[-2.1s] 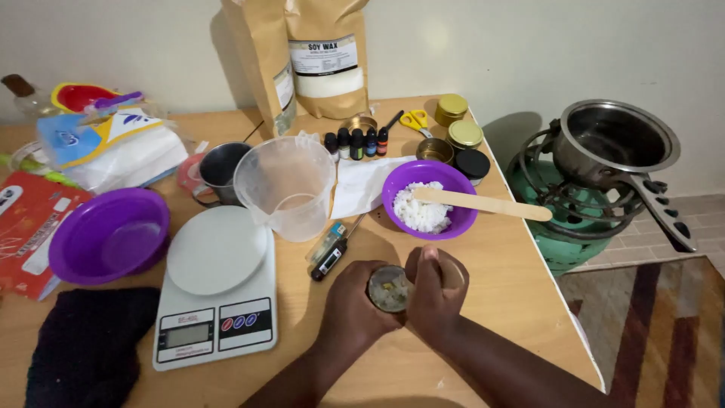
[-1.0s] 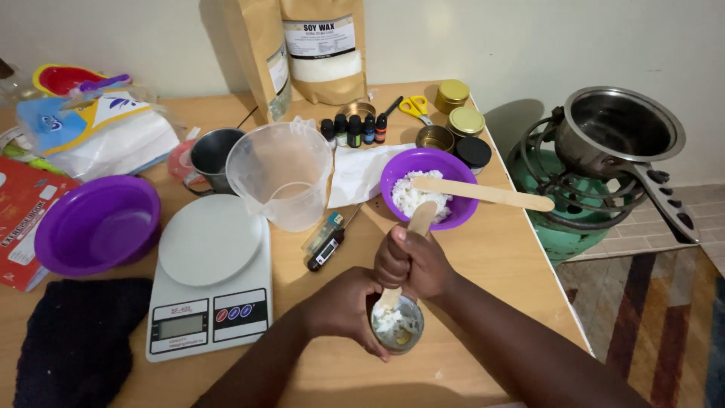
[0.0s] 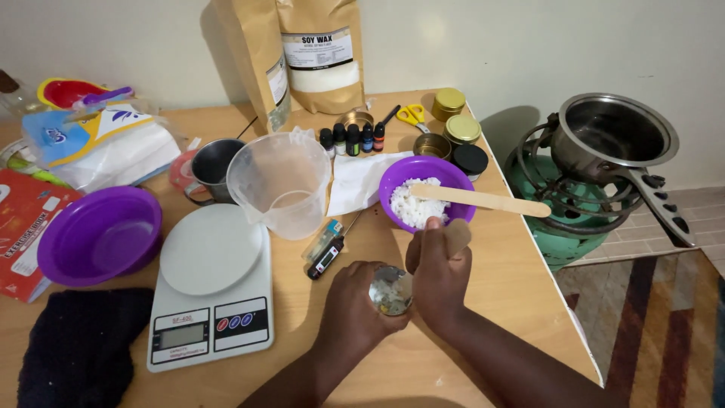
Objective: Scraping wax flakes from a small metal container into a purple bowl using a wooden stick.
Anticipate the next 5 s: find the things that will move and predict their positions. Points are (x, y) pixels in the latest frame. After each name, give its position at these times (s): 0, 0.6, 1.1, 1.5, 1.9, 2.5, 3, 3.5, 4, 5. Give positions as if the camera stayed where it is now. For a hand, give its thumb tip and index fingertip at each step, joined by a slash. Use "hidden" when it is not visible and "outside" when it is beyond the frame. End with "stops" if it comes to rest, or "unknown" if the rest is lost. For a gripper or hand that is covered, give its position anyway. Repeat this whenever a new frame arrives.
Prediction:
small round metal tin: (391, 291) (395, 296) (392, 296) (393, 295) (398, 311) (388, 297) (394, 295) (399, 310) (396, 301) (392, 295)
flat wooden stick: (435, 256) (431, 260) (432, 257) (433, 247) (420, 251) (428, 292) (433, 260) (418, 248) (435, 283) (427, 248)
left hand: (409, 311)/(390, 272) (409, 323)/(395, 277) (411, 323)/(397, 275) (410, 327)/(394, 275) (402, 345)/(380, 303) (409, 322)/(382, 311) (407, 331)/(394, 275) (404, 344)/(380, 306) (405, 333)/(399, 296) (402, 331)/(393, 275)
right hand: (432, 220)/(433, 265) (425, 225)/(437, 260) (429, 222)/(437, 255) (438, 209)/(444, 241) (417, 216)/(428, 252) (412, 266)/(421, 306) (430, 227)/(432, 262) (418, 211)/(426, 247) (437, 246)/(438, 290) (433, 214)/(436, 251)

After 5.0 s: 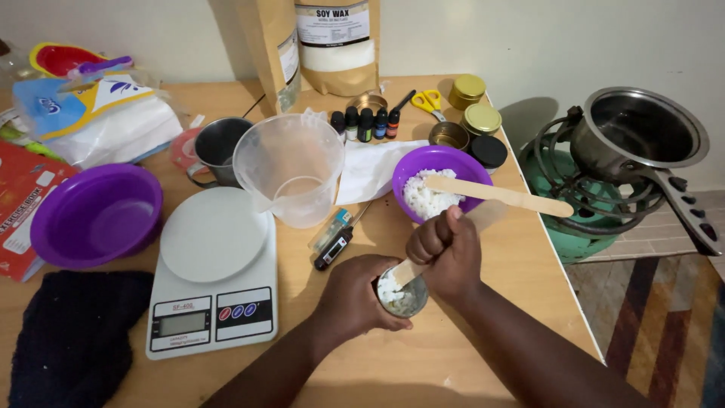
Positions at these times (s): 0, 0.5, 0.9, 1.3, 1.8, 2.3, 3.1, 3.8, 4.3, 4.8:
small round metal tin: (402, 291) (407, 301) (401, 297) (401, 291) (404, 295) (409, 279) (431, 174) (438, 186) stops
flat wooden stick: (444, 245) (448, 260) (447, 302) (455, 284) (436, 238) (488, 242) (521, 187) (519, 205) (529, 194) (523, 193)
left hand: (411, 329)/(404, 271) (398, 334)/(419, 275) (411, 325)/(409, 290) (410, 326)/(409, 276) (406, 326)/(392, 292) (411, 301)/(416, 250) (410, 192)/(441, 150) (419, 188)/(454, 158) (419, 190)/(459, 153) (418, 186)/(457, 159)
right hand: (454, 209)/(452, 248) (450, 229)/(456, 267) (436, 272)/(430, 311) (430, 264)/(436, 298) (436, 203)/(442, 240) (446, 252)/(417, 269) (494, 171)/(504, 168) (485, 189)/(492, 185) (510, 179)/(509, 181) (483, 179)/(492, 183)

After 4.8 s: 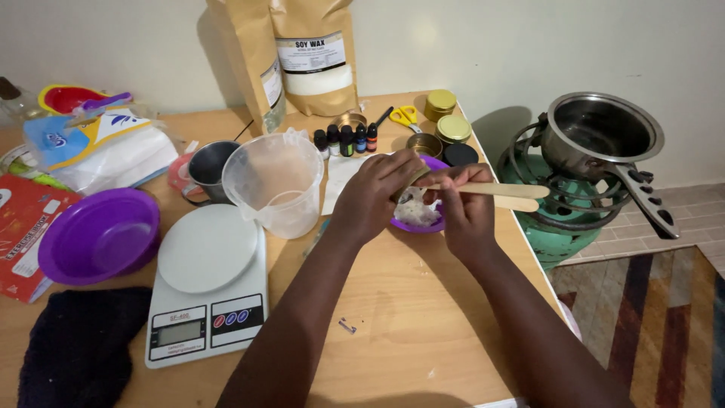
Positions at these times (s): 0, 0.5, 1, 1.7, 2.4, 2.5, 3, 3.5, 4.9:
small round metal tin: (411, 184) (404, 180) (408, 180) (409, 179) (400, 176) (405, 179) (406, 178) (405, 180) (384, 282)
flat wooden stick: (481, 188) (489, 190) (481, 182) (483, 166) (497, 170) (493, 172) (481, 172) (476, 169) (438, 200)
left hand: (392, 190)/(423, 163) (387, 182)/(417, 156) (391, 184)/(416, 160) (388, 186)/(415, 161) (387, 171)/(409, 154) (388, 176)/(412, 157) (385, 180)/(412, 158) (391, 182)/(411, 162) (465, 224)/(432, 168)
right hand: (446, 178)/(455, 181) (464, 176)/(467, 181) (460, 170)/(466, 177) (451, 163)/(456, 166) (470, 162)/(474, 165) (466, 164)/(472, 166) (455, 164)/(458, 169) (451, 165)/(456, 171) (415, 199)/(414, 164)

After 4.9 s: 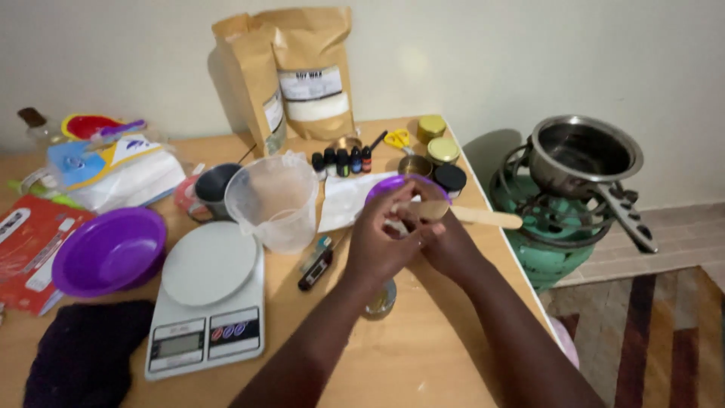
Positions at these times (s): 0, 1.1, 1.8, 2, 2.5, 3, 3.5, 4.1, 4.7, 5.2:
flat wooden stick: (417, 211) (343, 225) (329, 226) (327, 226) (330, 228) (332, 230) (331, 221) stops
flat wooden stick: (464, 214) (425, 189) (403, 241) (400, 246) (400, 245) (402, 243) (413, 237) (403, 243) (395, 247) (415, 236)
left hand: (441, 232)/(411, 182) (333, 218)/(345, 217) (314, 221)/(337, 212) (312, 220)/(339, 212) (309, 224)/(339, 214) (310, 224)/(339, 216) (298, 221)/(331, 209) (311, 220)/(336, 210) (314, 221)/(341, 210) (306, 220)/(336, 208)
right hand: (398, 211)/(396, 179) (429, 193)/(448, 170) (403, 248)/(395, 222) (403, 256)/(390, 229) (401, 258)/(391, 236) (401, 252)/(393, 233) (415, 248)/(407, 221) (404, 255)/(394, 230) (396, 257)/(387, 237) (413, 244)/(407, 220)

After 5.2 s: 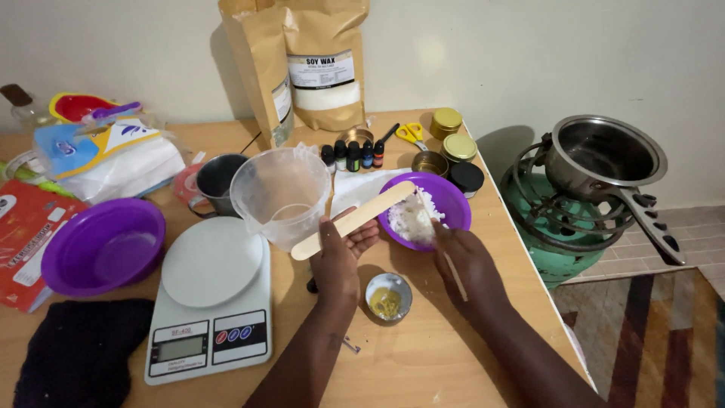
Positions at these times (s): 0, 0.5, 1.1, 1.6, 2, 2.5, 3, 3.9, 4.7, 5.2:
flat wooden stick: (353, 220) (359, 219) (362, 218) (359, 220) (366, 222) (359, 217) (360, 217) (374, 208) (401, 229) (398, 233)
flat wooden stick: (442, 244) (461, 232) (425, 250) (443, 237) (426, 248) (438, 243) (449, 238) (430, 243) (468, 226) (479, 218)
left hand: (322, 220)/(352, 207) (353, 218)/(363, 210) (333, 219)/(359, 207) (331, 219)/(357, 208) (338, 218)/(365, 209) (332, 216)/(356, 205) (328, 218)/(353, 204) (344, 228)/(358, 217) (404, 251)/(417, 223) (399, 256)/(412, 235)
right hand: (437, 251)/(431, 225) (455, 233)/(452, 209) (421, 264)/(411, 240) (441, 249)/(433, 222) (424, 263)/(415, 238) (436, 253)/(428, 228) (442, 245)/(437, 216) (431, 259)/(424, 233) (471, 230)/(464, 209) (481, 219)/(472, 201)

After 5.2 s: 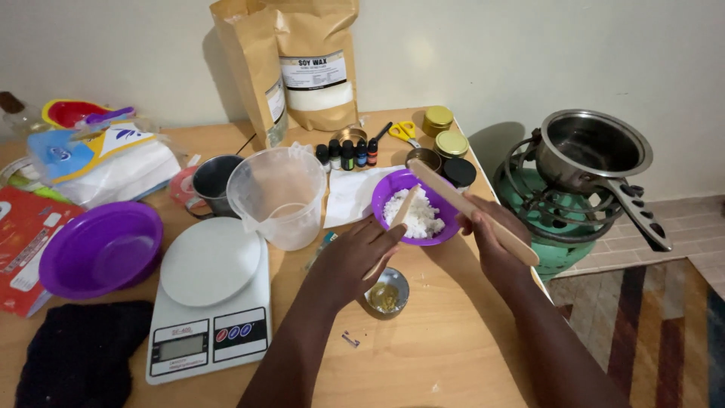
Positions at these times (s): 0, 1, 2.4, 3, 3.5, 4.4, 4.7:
flat wooden stick: (394, 227) (350, 218) (355, 218) (350, 220) (344, 229) (465, 222) (423, 230)
flat wooden stick: (472, 211) (475, 222) (454, 207) (461, 192) (451, 192) (445, 200) (445, 200)
left hand: (395, 249)/(408, 229) (346, 221)/(358, 200) (333, 215)/(351, 200) (324, 218)/(343, 203) (321, 226)/(339, 212) (402, 315)/(366, 229) (388, 337)/(387, 259)
right hand: (474, 212)/(466, 195) (458, 215)/(458, 206) (473, 209)/(469, 223) (464, 190)/(467, 204) (443, 195)/(458, 207) (421, 218)/(416, 220) (401, 230)/(401, 234)

